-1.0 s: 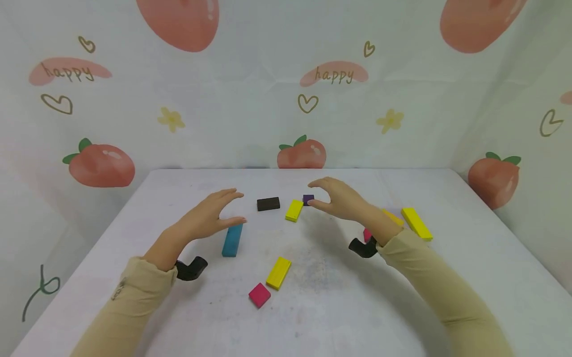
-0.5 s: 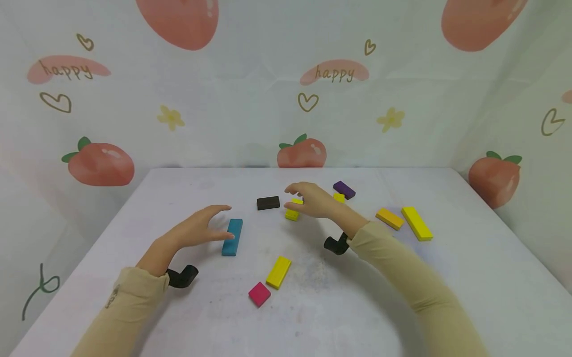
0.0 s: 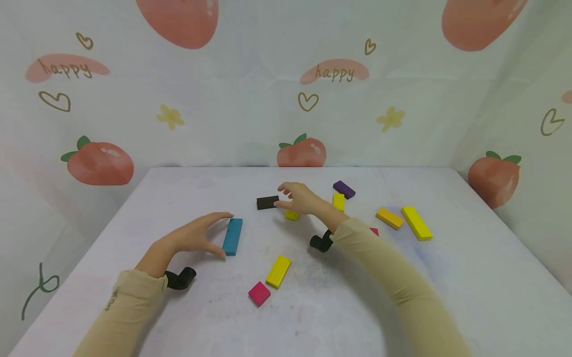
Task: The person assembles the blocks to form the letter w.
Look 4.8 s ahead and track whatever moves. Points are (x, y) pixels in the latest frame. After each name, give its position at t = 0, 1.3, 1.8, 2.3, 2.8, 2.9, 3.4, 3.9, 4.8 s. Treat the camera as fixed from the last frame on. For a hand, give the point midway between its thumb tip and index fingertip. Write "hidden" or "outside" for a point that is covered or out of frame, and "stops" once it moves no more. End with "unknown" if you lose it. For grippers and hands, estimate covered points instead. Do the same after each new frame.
long blue block: (232, 236) (233, 237) (237, 236) (240, 234) (247, 233) (249, 232) (255, 229) stops
dark brown block: (267, 202) (264, 201) (263, 200) (262, 200) (262, 201) (262, 201) (262, 200) (263, 200) (254, 196)
left hand: (226, 237) (230, 240) (233, 239) (235, 239) (244, 238) (246, 237) (253, 233) stops
right hand: (273, 198) (260, 198) (260, 198) (259, 198) (260, 197) (261, 197) (260, 199) (262, 200) (248, 196)

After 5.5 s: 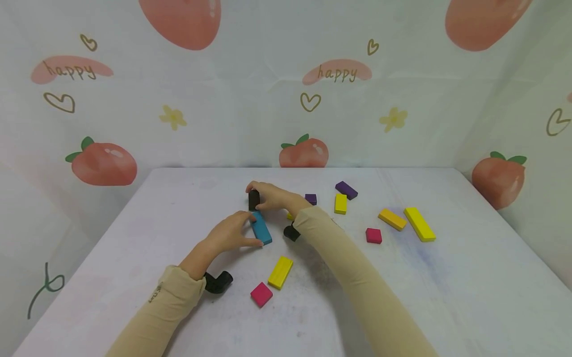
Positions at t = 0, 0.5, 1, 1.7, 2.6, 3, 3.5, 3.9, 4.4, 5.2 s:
right hand: (247, 201) (246, 202) (247, 199) (245, 201) (246, 201) (247, 203) (254, 201) (258, 226) (261, 263) (260, 294)

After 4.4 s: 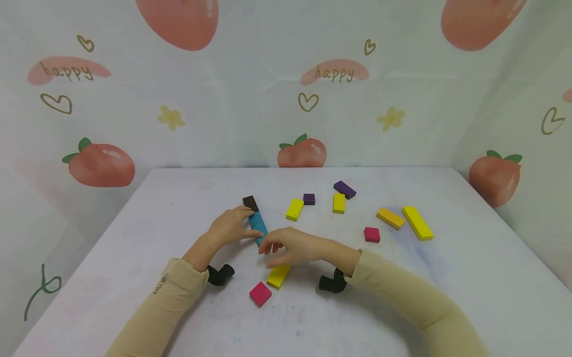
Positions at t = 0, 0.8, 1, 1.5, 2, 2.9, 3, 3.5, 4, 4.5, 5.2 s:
pink square block: (260, 294) (260, 294) (260, 294) (259, 276) (275, 243) stops
right hand: (260, 263) (259, 293) (260, 294) (261, 277) (276, 246) (282, 246) (283, 247) (281, 248) (280, 249) (282, 243) (298, 208)

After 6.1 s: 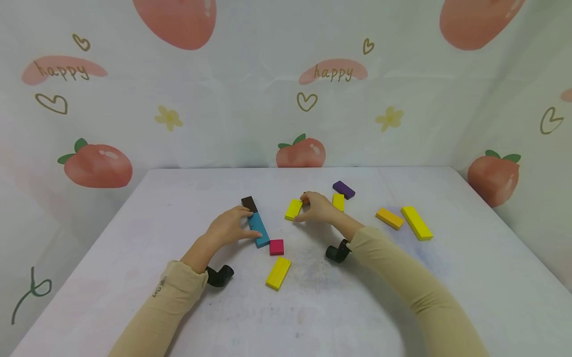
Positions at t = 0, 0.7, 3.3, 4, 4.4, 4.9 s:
yellow rectangular block: (293, 209) (294, 210) (293, 229) stops
right hand: (295, 211) (294, 212) (293, 232) stops

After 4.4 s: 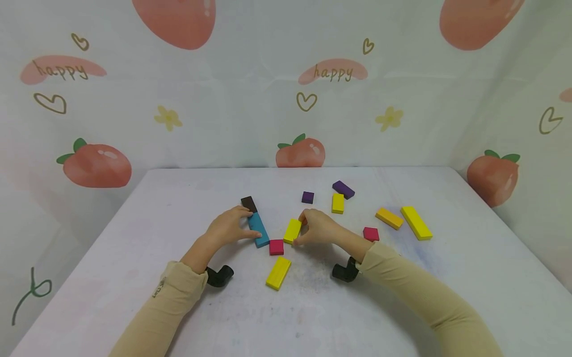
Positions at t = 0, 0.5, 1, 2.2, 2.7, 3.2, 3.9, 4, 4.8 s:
right hand: (292, 235) (292, 235) (292, 235) (291, 240) (282, 270) (278, 278) (277, 280) (277, 279) (280, 267)

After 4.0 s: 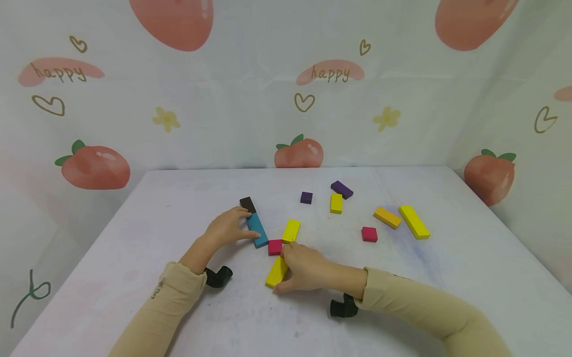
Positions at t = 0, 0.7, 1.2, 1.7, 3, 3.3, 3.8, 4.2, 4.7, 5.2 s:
yellow rectangular block: (276, 272) (280, 263) (288, 246) (296, 234) (301, 209) stops
right hand: (276, 279) (279, 267) (288, 250) (295, 238) (299, 210) stops

